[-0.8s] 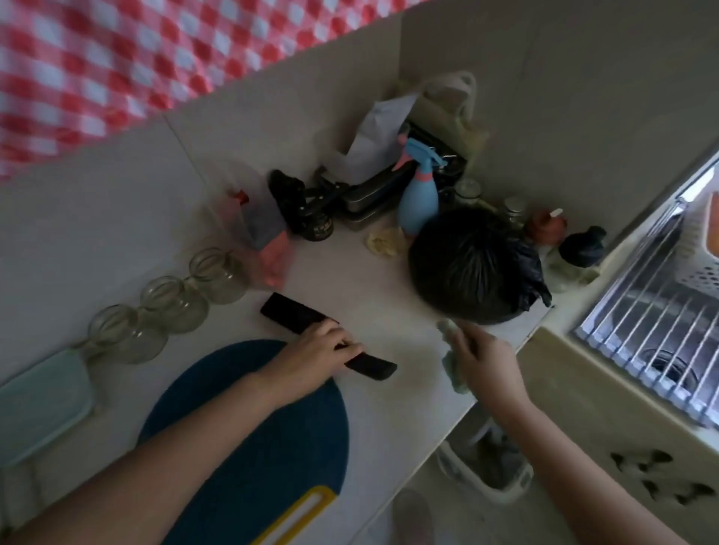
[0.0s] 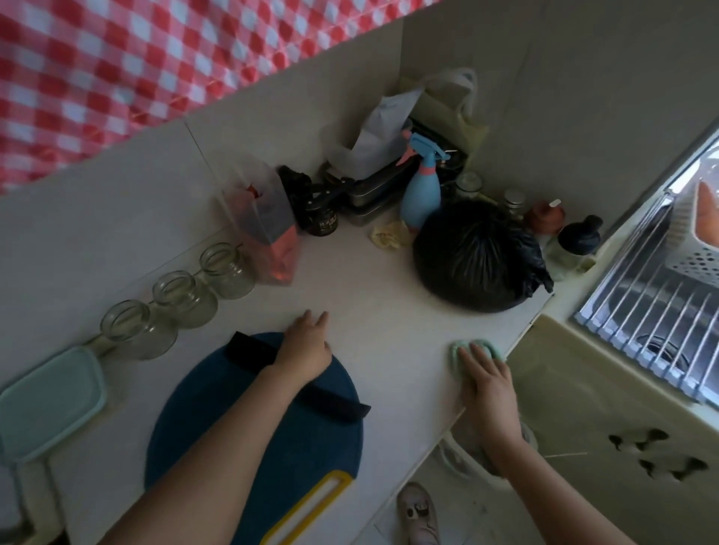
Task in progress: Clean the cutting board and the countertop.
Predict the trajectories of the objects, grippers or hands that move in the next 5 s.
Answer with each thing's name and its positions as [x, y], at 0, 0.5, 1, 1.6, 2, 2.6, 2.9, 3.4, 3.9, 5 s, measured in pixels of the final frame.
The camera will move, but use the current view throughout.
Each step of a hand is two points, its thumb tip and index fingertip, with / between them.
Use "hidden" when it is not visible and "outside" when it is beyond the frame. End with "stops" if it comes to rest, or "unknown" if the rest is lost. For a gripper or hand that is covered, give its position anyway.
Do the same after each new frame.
light green cleaning cloth: [472, 355] [333, 274] [378, 267] [424, 305] [505, 351] [471, 330] [337, 308] [331, 323] [497, 413] [609, 341]
left hand: [323, 338]/[324, 306] [308, 319]/[316, 302] [310, 326]/[315, 305] [365, 349]/[360, 321] [427, 389]/[428, 353] [385, 366]/[385, 345] [338, 384]/[334, 370] [330, 392]/[332, 369] [373, 412]/[378, 383] [634, 361]/[614, 337]
right hand: [472, 381]/[463, 344] [333, 303]/[315, 285] [352, 286]/[356, 262] [404, 321]/[415, 295] [487, 376]/[492, 343] [488, 348]/[468, 315] [365, 316]/[328, 296] [354, 344]/[327, 321] [516, 431]/[490, 412] [661, 340]/[655, 344]

